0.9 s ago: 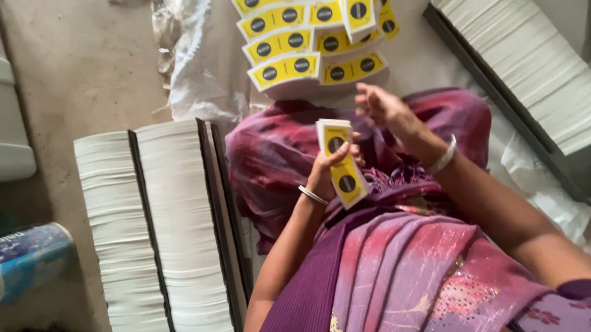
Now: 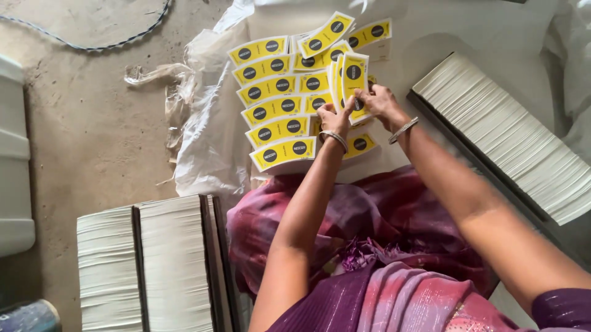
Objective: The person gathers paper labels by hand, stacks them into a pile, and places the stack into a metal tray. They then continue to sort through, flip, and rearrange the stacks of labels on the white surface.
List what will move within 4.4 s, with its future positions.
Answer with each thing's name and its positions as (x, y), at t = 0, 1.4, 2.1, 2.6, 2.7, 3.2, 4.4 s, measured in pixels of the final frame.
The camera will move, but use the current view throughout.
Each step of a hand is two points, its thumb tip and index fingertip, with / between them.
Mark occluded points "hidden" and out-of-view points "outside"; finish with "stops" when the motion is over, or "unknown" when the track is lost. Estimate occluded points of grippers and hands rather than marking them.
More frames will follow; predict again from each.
thick stack of yellow labels: (349, 85) (245, 161) (281, 128) (277, 97) (275, 100) (287, 92) (320, 87)
thin stack of yellow labels: (326, 35) (310, 45) (320, 33) stops
left hand: (353, 100)/(333, 105) (228, 153)/(242, 144) (286, 123)/(271, 106) (246, 111)/(222, 96) (230, 116)/(220, 101) (207, 117)/(205, 103) (311, 117)/(297, 76)
right hand: (357, 91)/(364, 92) (294, 55)/(293, 28) (289, 113)/(317, 57) (311, 111)/(301, 78) (307, 116)/(292, 79) (298, 91)/(287, 78) (341, 69)/(348, 44)

